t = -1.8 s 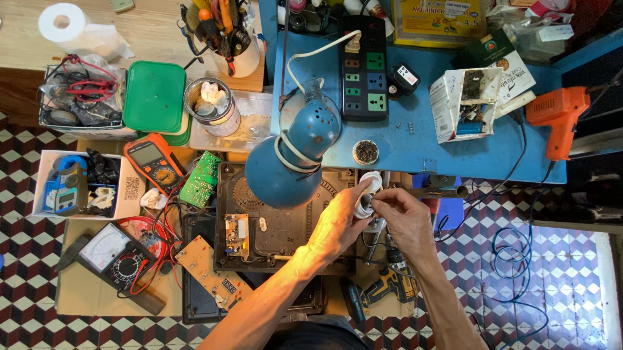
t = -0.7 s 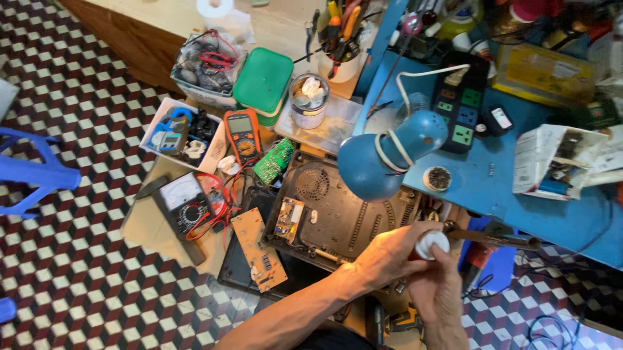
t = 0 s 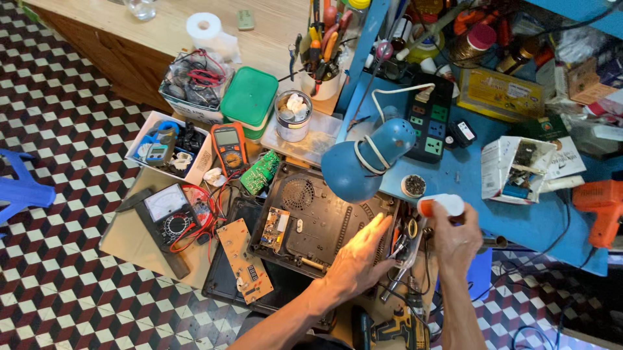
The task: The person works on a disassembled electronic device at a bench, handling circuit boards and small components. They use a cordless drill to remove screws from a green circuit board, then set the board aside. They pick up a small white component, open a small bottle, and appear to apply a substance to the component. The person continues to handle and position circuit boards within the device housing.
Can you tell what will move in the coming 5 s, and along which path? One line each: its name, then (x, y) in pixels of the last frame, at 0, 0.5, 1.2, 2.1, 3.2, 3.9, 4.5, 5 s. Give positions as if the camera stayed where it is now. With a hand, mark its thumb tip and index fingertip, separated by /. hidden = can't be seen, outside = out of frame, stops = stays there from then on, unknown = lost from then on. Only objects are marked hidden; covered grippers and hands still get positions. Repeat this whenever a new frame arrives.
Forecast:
left hand: (388, 265)/(385, 219) (325, 268)/(327, 258) (189, 247)/(172, 223) (200, 252)/(184, 216) (230, 258)/(215, 230) (256, 280)/(237, 253) (277, 275)/(264, 249) (266, 264)/(262, 251)
right hand: (436, 207)/(450, 205) (422, 217)/(449, 208) (316, 285)/(332, 272) (301, 304)/(318, 293) (361, 250)/(363, 243) (353, 160)/(364, 151) (408, 162)/(413, 164) (385, 223)/(385, 225)

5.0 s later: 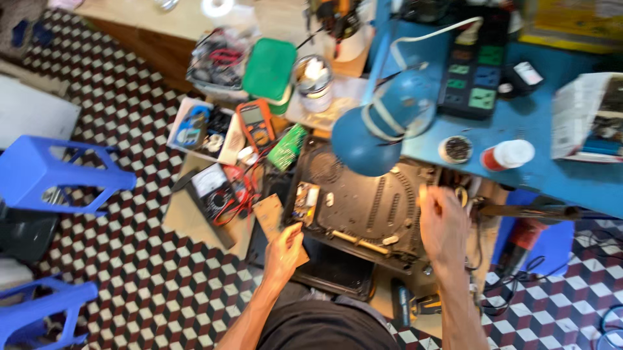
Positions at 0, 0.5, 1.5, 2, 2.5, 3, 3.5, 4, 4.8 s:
small orange circuit board with green underside: (306, 203) (306, 203) (308, 214) (310, 216) (313, 214) (329, 212) (315, 212) stops
long tan display circuit board with white ribbon cable: (275, 225) (275, 225) (275, 225) (275, 225) (275, 225) (275, 225) (275, 225) (282, 237) (282, 220)
left hand: (301, 236)/(298, 224) (306, 233)/(315, 188) (311, 227)/(301, 187) (305, 213)/(307, 205) (310, 208)/(314, 199) (331, 202)/(338, 196) (287, 223)/(294, 213) (285, 232)/(285, 236) (273, 219)/(281, 221)
right hand: (424, 192)/(425, 193) (403, 300)/(414, 289) (338, 256)/(343, 245) (323, 256)/(331, 244) (325, 256)/(332, 243) (326, 259)/(333, 247) (333, 263)/(339, 253) (324, 276)/(325, 270) (344, 249)/(326, 239)

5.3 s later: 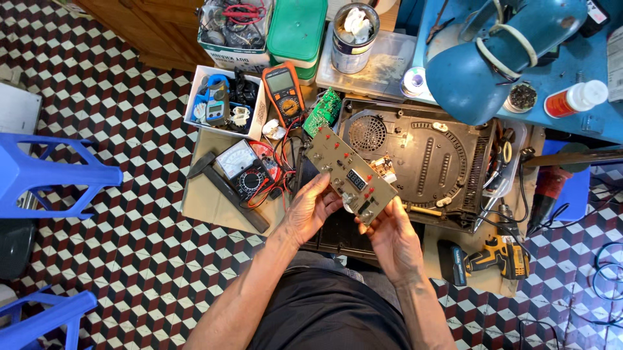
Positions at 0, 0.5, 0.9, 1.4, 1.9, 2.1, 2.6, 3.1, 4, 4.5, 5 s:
small orange circuit board with green underside: (383, 170) (383, 170) (383, 170) (383, 170) (370, 173) (371, 175) (391, 177) (394, 186) (365, 216) (364, 222) (363, 225)
long tan display circuit board with white ribbon cable: (350, 175) (343, 171) (344, 175) (328, 145) (339, 140) (338, 137) (379, 139) (388, 92) (316, 147) stops
left hand: (324, 177)/(335, 173) (328, 180)/(333, 176) (330, 183)/(348, 186) (324, 170)/(329, 163) (332, 151)/(337, 144) (337, 153)/(339, 144) (376, 163)/(378, 156) (363, 102)/(366, 99) (306, 193)/(309, 191) (309, 198)/(311, 196) (311, 198)/(313, 197)
right hand: (397, 202)/(373, 197) (375, 205)/(371, 197) (358, 198)/(352, 189) (395, 190)/(400, 185) (373, 178)/(381, 181) (373, 180)/(381, 182) (382, 188)/(382, 192) (397, 194)/(387, 194) (365, 250)/(371, 226) (363, 251)/(373, 238) (366, 254)/(371, 242)

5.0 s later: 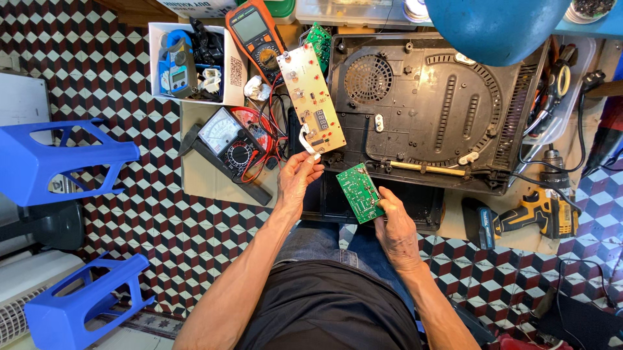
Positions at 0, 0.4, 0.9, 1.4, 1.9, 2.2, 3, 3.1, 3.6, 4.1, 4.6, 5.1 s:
small orange circuit board with green underside: (361, 193) (364, 193) (366, 186) (394, 145) (391, 149) (391, 150) (390, 157) stops
long tan display circuit board with white ribbon cable: (311, 99) (312, 99) (315, 99) (351, 23) (340, 91) (343, 96) (341, 106) (341, 107) (338, 114) (342, 110) (341, 103) (342, 101)
left hand: (311, 157)/(315, 155) (312, 158)/(316, 155) (323, 149)/(325, 149) (310, 48)/(316, 35) (387, 126)/(389, 123) (390, 129)/(391, 124) (392, 132)/(393, 130) (392, 132)/(392, 131) (390, 137)/(391, 135) (395, 135)/(397, 130) (392, 138)/(392, 134) (391, 136)/(392, 134)
right hand: (377, 214)/(381, 203) (380, 214)/(385, 202) (375, 207)/(385, 194) (415, 144)/(410, 139) (414, 147)/(404, 141) (415, 143)/(403, 141) (416, 142)/(401, 143) (416, 142)/(400, 144) (416, 142)/(399, 148) (413, 143)/(399, 148) (408, 140)/(396, 141) (407, 143)/(396, 140)

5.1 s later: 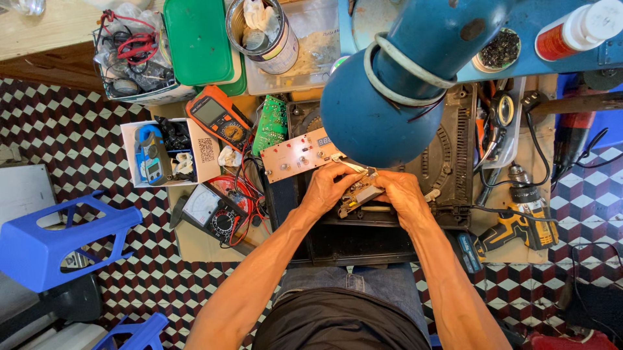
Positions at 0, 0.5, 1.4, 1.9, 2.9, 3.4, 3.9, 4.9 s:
long tan display circuit board with white ribbon cable: (306, 153) (307, 156) (319, 133) (323, 141) (322, 142) (341, 141) (354, 131) (328, 138)
left hand: (357, 176)/(358, 173) (361, 178)/(361, 173) (355, 173)/(361, 166) (358, 181)/(362, 176) (362, 187)/(367, 179) (351, 174)/(352, 167) (333, 152)/(349, 111) (308, 159)/(305, 144)
right hand: (375, 179)/(365, 176) (381, 179)/(368, 175) (379, 183)/(370, 176) (382, 179)/(376, 172) (379, 185)/(382, 175) (442, 208)/(454, 188) (453, 303)/(472, 296) (523, 272)/(515, 272)

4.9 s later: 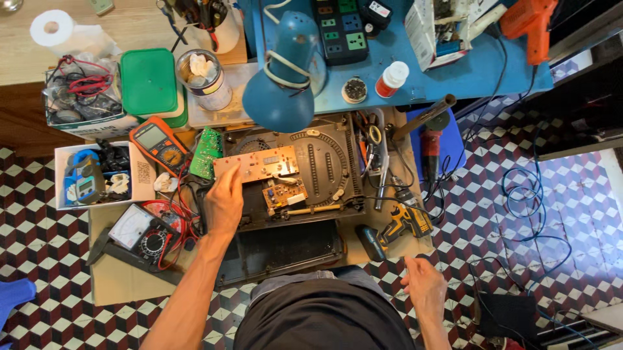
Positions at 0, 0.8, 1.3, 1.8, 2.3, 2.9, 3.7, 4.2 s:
black power cord: (402, 201) (419, 211) (592, 214) (622, 227) outside outside (569, 267) (573, 252)
left hand: (239, 176)/(237, 166) (395, 222)/(400, 200) (398, 202)/(393, 200) (402, 203)/(395, 202) (404, 209)/(399, 206) (550, 223)/(542, 216) (571, 248)/(579, 238) (532, 264)/(527, 253)
right hand: (409, 260)/(407, 264) (419, 225)/(417, 215) outside outside outside (615, 287)/(599, 265) (571, 272)/(529, 252) (612, 196)/(597, 193)

